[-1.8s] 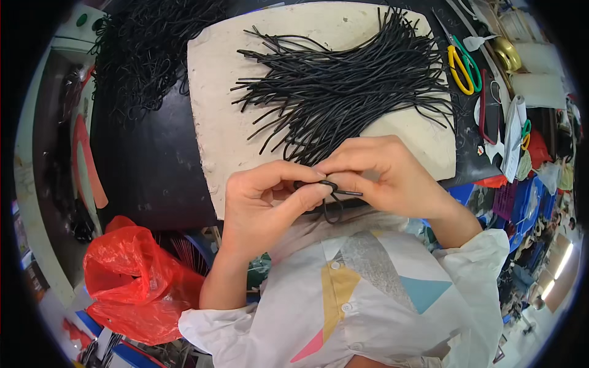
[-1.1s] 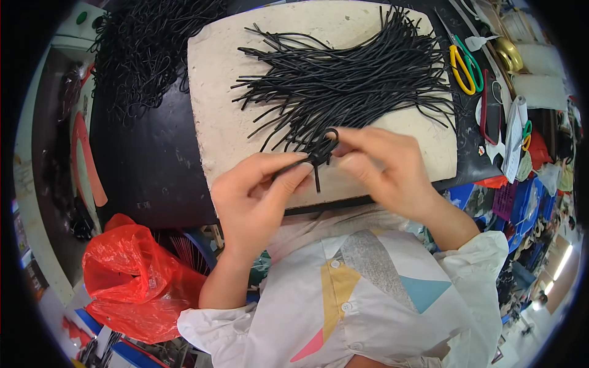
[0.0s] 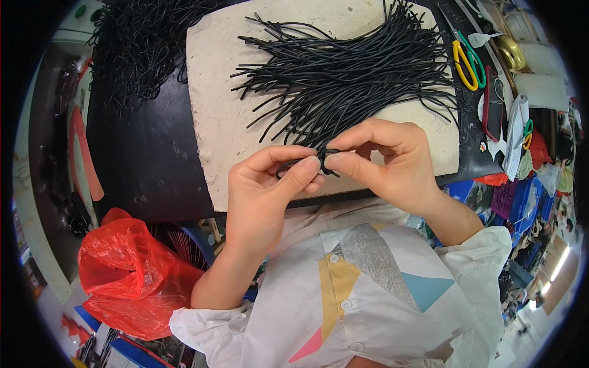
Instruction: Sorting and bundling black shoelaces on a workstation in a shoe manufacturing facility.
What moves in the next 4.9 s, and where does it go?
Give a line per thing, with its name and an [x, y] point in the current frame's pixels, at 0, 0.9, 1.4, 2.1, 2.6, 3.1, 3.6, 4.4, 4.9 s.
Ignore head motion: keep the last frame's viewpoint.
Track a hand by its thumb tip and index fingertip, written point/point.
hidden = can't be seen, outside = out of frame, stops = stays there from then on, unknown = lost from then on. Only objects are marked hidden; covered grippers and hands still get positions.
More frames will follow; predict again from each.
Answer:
black shoelace: [323, 158] [317, 158] [311, 153] [309, 155] [339, 193] [318, 168] [322, 164] stops
left hand: [309, 161]/[311, 151] [302, 164]/[306, 152] [290, 150]/[295, 144] [274, 142]/[282, 148] [327, 199]/[326, 193] [309, 176]/[314, 153] [310, 176]/[315, 156] [298, 168]/[298, 147] [308, 173]/[307, 154]
right hand: [338, 163]/[334, 148] [331, 165]/[331, 154] [331, 164]/[332, 157] [336, 148]/[327, 132] [332, 166]/[335, 187] [328, 172]/[325, 153] [333, 152]/[332, 156] [340, 146]/[332, 155] [327, 168]/[319, 157]

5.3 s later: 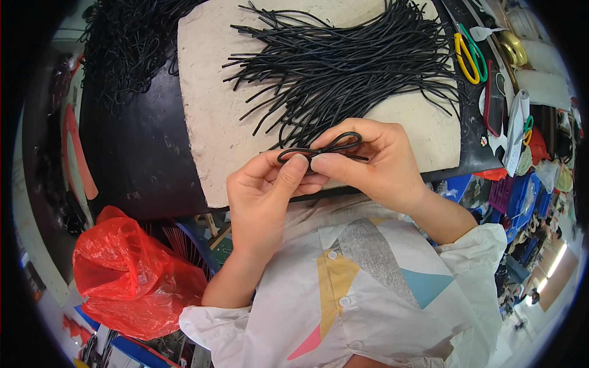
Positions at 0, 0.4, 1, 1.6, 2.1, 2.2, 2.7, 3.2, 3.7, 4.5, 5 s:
black shoelace: hidden hidden hidden hidden hidden hidden hidden [306, 100] [322, 127] [324, 132] [333, 168]
left hand: [298, 160]/[306, 154] [296, 156]/[304, 153] [308, 176]/[310, 156] [309, 180]/[311, 158] [299, 166]/[299, 149] [197, 109]/[195, 93] [276, 93]/[277, 63] [290, 122]/[279, 98] [319, 141]/[320, 114] [307, 147]/[304, 124] [338, 178]/[337, 175]
right hand: [323, 164]/[317, 151] [335, 134]/[324, 143] [326, 166]/[318, 152] [325, 161]/[319, 156] [334, 140]/[332, 138] [353, 89]/[355, 75] [344, 73]/[341, 67] [350, 109]/[340, 87] [341, 135]/[333, 122] [339, 136]/[350, 119] [333, 93]/[316, 76]

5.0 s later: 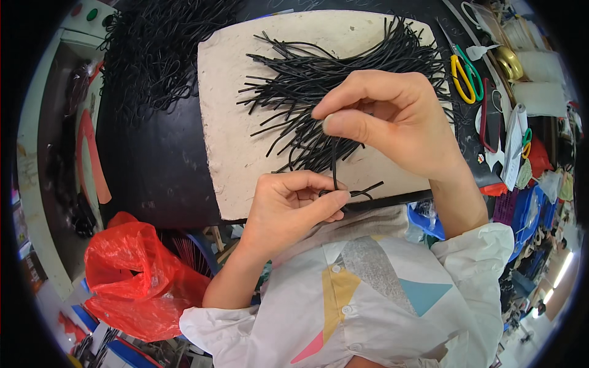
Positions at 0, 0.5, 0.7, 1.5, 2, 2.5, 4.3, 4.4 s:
black shoelace: [336, 187] [323, 161] [327, 181] [330, 190] [313, 172] [324, 179] [325, 172] [324, 172]
left hand: [340, 196]/[340, 193] [316, 175]/[320, 166] [325, 186]/[328, 174] [322, 192]/[319, 179] [298, 168]/[301, 157] [304, 182]/[310, 172] [318, 183]/[317, 164] [317, 181]/[318, 163]
right hand: [336, 124]/[322, 110] [334, 179]/[337, 161] [335, 175]/[327, 166] [343, 187]/[333, 182] [341, 175]/[339, 169] [339, 164]/[335, 151] [332, 168]/[336, 161] [333, 167]/[336, 159]

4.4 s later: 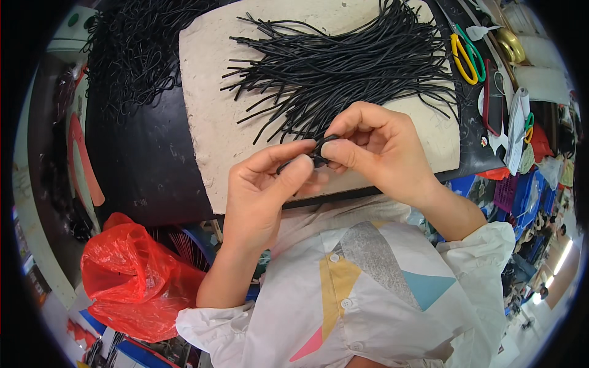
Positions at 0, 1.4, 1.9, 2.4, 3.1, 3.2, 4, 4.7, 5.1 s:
black shoelace: [318, 158] [316, 157] [309, 155] [304, 158] [328, 169] [328, 178] [323, 158] [318, 160] [313, 163]
left hand: [311, 168]/[310, 148] [302, 161]/[302, 147] [292, 152]/[296, 148] [273, 146]/[281, 149] [307, 161]/[317, 164] [320, 176]/[324, 176] [304, 182]/[299, 145] [284, 155]/[296, 152] [309, 170]/[311, 168]
right hand: [328, 152]/[331, 144] [331, 168]/[328, 156] [329, 161]/[329, 162] [326, 168]/[331, 166] [337, 159]/[332, 158] [335, 165]/[332, 169] [344, 129]/[333, 141] [343, 143]/[339, 149] [338, 164]/[339, 165]

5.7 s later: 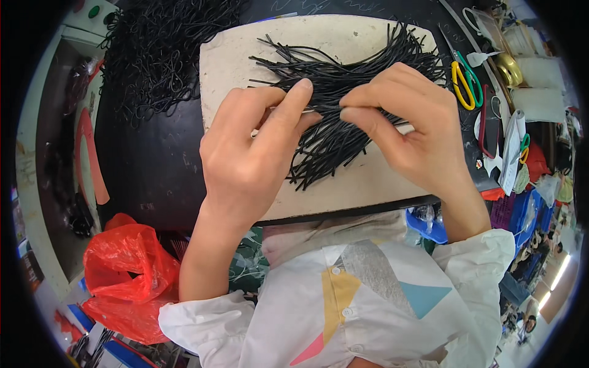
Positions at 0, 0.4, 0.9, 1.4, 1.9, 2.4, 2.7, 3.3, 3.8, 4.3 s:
black shoelace: [327, 109] [304, 125] [326, 158] [318, 167] [328, 168] [331, 193] [307, 178] [325, 183] [329, 184] [329, 176]
left hand: [293, 113]/[302, 87] [280, 138]/[288, 124] [317, 164]/[312, 135] [294, 168]/[293, 149] [316, 176]/[317, 162] [332, 198]/[333, 191] [300, 162]/[301, 152] [315, 185]/[315, 170] [311, 185]/[309, 180] [315, 191]/[320, 182]
right hand: [360, 115]/[363, 105] [355, 142]/[349, 128] [337, 159]/[329, 150] [351, 172]/[351, 160] [343, 176]/[354, 158] [337, 135]/[327, 121] [342, 189]/[336, 179] [338, 176]/[328, 171] [350, 180]/[344, 172] [342, 168]/[339, 155]

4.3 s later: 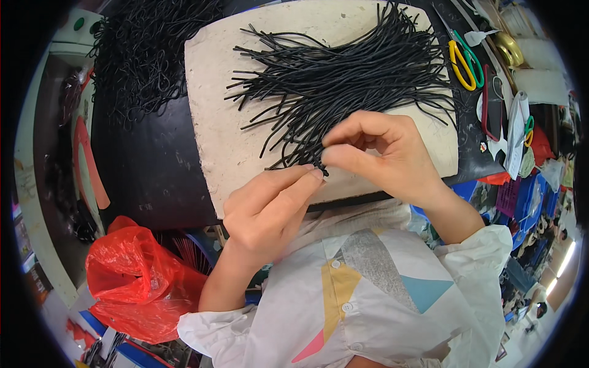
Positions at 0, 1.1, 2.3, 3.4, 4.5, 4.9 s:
black shoelace: [319, 166] [317, 168] [304, 167] [341, 205] [328, 167] [318, 166]
left hand: [306, 182]/[310, 172] [303, 174]/[305, 163] [276, 158]/[286, 161] [327, 208]/[332, 199] [313, 191]/[318, 169] [290, 165]/[307, 167]
right hand: [333, 156]/[329, 142] [336, 156]/[334, 149] [326, 175]/[331, 171] [333, 176]/[334, 201] [328, 176]/[324, 166] [341, 150]/[328, 155]

